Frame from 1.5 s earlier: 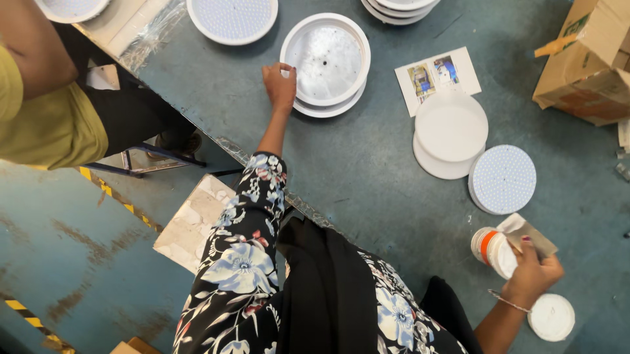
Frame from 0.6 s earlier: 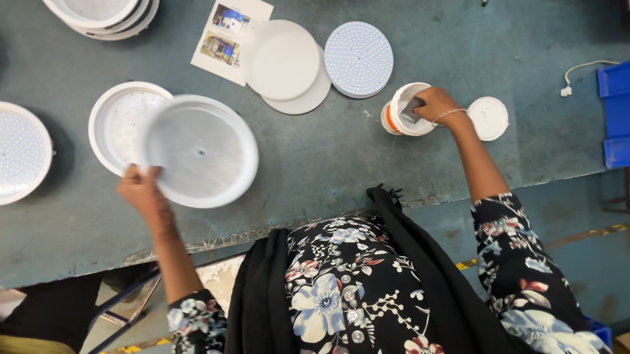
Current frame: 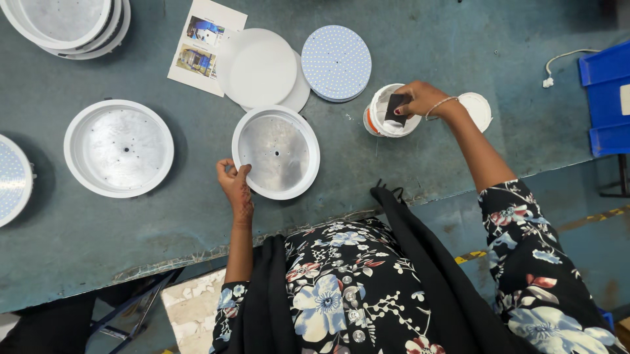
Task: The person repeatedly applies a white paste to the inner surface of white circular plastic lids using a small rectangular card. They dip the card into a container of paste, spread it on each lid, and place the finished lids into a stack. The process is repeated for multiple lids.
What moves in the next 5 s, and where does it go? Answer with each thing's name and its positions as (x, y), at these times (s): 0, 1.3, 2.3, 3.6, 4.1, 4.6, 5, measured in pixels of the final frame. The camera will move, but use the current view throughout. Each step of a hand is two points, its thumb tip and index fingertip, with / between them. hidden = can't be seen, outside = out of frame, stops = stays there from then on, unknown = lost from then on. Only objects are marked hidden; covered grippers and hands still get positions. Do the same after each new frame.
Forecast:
white round housing with metal base: (277, 152) (284, 150) (292, 146) (287, 142) (291, 142) (294, 145) (289, 143)
small rectangular scraper card: (398, 108) (377, 106) (312, 112) (297, 171) (314, 144) (305, 175) (313, 135)
left hand: (248, 166)/(236, 165) (243, 148)/(249, 158) (260, 135)/(266, 148) (252, 115)/(249, 137) (262, 112)/(261, 132) (270, 125)/(274, 124) (262, 123)/(268, 130)
right hand: (399, 114)/(393, 105) (378, 109)/(377, 101) (310, 116)/(318, 118) (312, 176)/(294, 173) (319, 148)/(312, 140) (302, 180)/(303, 172) (314, 139)/(311, 130)

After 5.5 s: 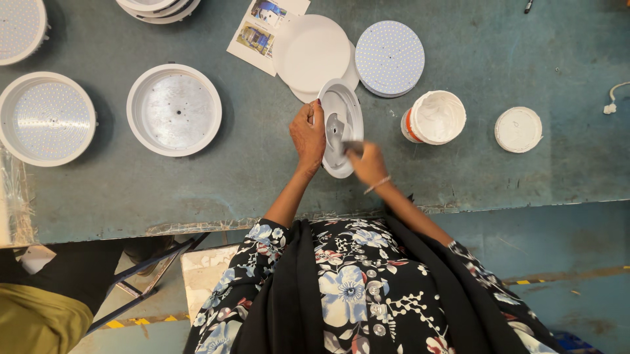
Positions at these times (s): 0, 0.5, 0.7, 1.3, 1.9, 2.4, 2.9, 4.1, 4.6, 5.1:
small rectangular scraper card: (351, 148) (354, 129) (358, 115) (339, 146) (350, 132) (357, 153) (348, 131) (354, 138) (356, 98) (364, 106)
left hand: (317, 101)/(320, 108) (315, 102)/(316, 118) (316, 103)/(318, 116) (315, 102)/(313, 123) (312, 104)/(307, 127) (313, 106)/(309, 127) (318, 104)/(315, 126) (306, 102)/(303, 125) (315, 104)/(317, 115) (316, 103)/(317, 113)
right hand: (350, 149)/(349, 142) (354, 133)/(356, 128) (355, 118)/(360, 120) (343, 151)/(333, 140) (355, 137)/(349, 128) (357, 156)/(354, 147) (344, 137)/(344, 131) (357, 142)/(354, 134) (349, 100)/(358, 104) (357, 110)/(363, 112)

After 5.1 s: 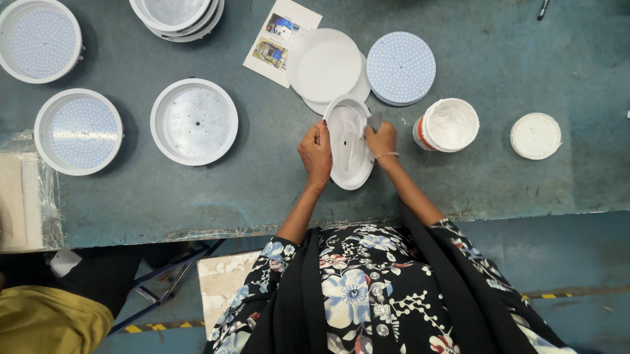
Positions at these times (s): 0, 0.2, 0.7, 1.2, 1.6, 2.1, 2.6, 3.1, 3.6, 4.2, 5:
small rectangular scraper card: (373, 121) (360, 110) (347, 185) (369, 170) (362, 138) (358, 157) (482, 111) (454, 141) (462, 127) (481, 115) (474, 75)
round LED board with metal back: (401, 67) (401, 67) (401, 67) (401, 67) (401, 67) (401, 67) (401, 67) (419, 66) (386, 45) (394, 124) (417, 116)
left hand: (322, 122)/(324, 131) (324, 121)/(321, 140) (326, 124)/(319, 143) (325, 123)/(318, 144) (322, 124)/(320, 145) (307, 131)/(307, 147) (393, 104)/(384, 63) (402, 97)/(405, 80) (362, 35)/(364, 41) (350, 109)/(364, 117) (367, 103)/(399, 98)
right hand: (366, 125)/(372, 127) (356, 117)/(360, 111) (349, 186)/(337, 174) (370, 176)/(366, 165) (359, 147)/(358, 135) (360, 161)/(356, 151) (481, 115)/(480, 108) (458, 148)/(451, 136) (459, 136)/(469, 116) (482, 116)/(493, 111) (477, 85)/(482, 72)

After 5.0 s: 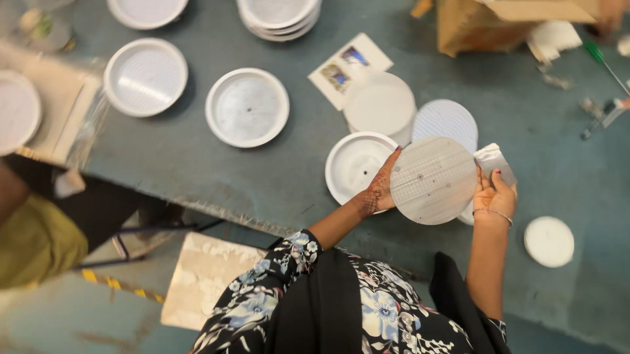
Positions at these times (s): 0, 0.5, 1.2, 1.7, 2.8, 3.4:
small rectangular scraper card: (494, 164) (445, 126) (440, 115) (387, 87) (354, 153) (382, 179)
round LED board with metal back: (433, 181) (392, 165) (385, 157) (354, 113) (366, 137) (386, 155)
left hand: (397, 149)/(426, 156) (342, 143)/(384, 146) (336, 139)/(381, 140) (321, 101)/(363, 96) (340, 123)/(364, 121) (356, 139)/(386, 128)
right hand: (495, 173)/(502, 164) (448, 134)/(454, 125) (442, 122)/(447, 111) (390, 101)/(391, 83) (363, 165)/(354, 143) (388, 186)/(377, 167)

